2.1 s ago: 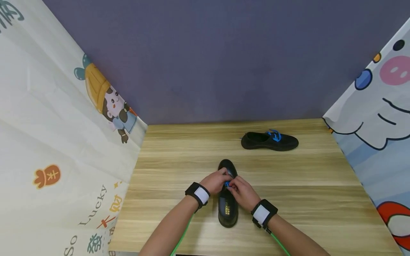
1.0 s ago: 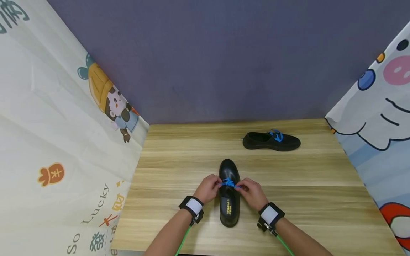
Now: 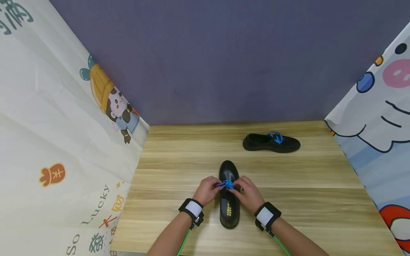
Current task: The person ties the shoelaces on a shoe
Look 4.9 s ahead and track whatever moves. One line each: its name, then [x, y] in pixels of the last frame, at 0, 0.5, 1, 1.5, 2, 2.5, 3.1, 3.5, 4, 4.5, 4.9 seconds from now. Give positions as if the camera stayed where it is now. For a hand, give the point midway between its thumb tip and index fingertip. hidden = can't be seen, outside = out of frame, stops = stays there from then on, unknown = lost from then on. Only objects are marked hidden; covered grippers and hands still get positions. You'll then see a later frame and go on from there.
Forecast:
right hand: [234, 191] [234, 189] [240, 192] [241, 190] [240, 190] [234, 183] [234, 176] [236, 192] [237, 192] [241, 192] [240, 193]

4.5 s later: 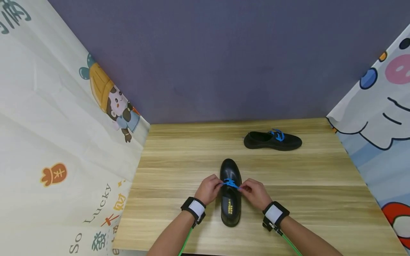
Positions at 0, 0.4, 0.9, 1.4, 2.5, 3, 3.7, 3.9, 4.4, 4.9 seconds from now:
right hand: [241, 191] [241, 192] [242, 192] [243, 191] [245, 192] [243, 190] [239, 180] [240, 177] [237, 191] [239, 190]

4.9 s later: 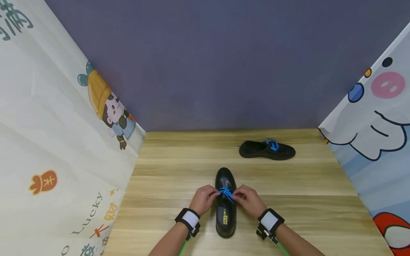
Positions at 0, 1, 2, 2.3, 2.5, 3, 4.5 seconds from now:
right hand: [234, 198] [236, 199] [232, 203] [231, 202] [233, 203] [238, 208] [236, 200]

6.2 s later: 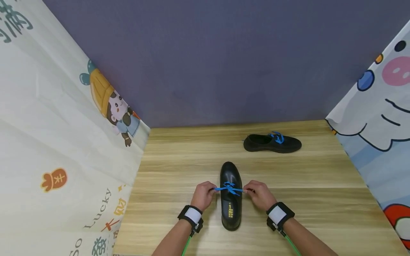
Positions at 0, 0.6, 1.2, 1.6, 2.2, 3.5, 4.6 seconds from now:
left hand: [219, 190] [232, 186] [230, 185] [227, 182] [224, 180] [226, 190] [220, 189]
right hand: [246, 192] [240, 198] [239, 197] [242, 198] [244, 201] [240, 196] [244, 193]

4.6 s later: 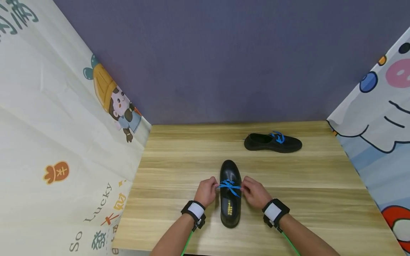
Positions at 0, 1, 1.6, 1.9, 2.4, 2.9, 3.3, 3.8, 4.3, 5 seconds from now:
black leather shoe with blue laces: [230, 194] [230, 194] [230, 194] [230, 194] [234, 193] [246, 190] [257, 189] [271, 187] [277, 187] [275, 186]
left hand: [220, 187] [222, 186] [209, 180] [210, 182] [209, 182] [206, 182] unknown
right hand: [244, 191] [242, 190] [220, 184] [220, 187] [225, 186] [240, 182] [254, 180] [269, 179] [275, 178] [272, 153]

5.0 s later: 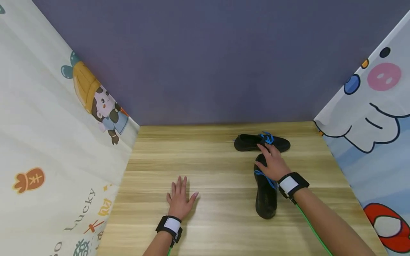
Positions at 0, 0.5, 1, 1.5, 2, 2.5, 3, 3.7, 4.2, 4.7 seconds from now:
black leather shoe with blue laces: [265, 186] [265, 186] [265, 186] [265, 186] [265, 186] [265, 185] [265, 174] stops
left hand: [193, 187] [196, 186] [197, 186] [197, 186] [198, 186] [199, 186] [201, 187] [227, 155] [248, 152] [247, 156]
right hand: [261, 155] [245, 143] [242, 142] [241, 144] [237, 147] [257, 181] [263, 164] [268, 155] [268, 158] [268, 162]

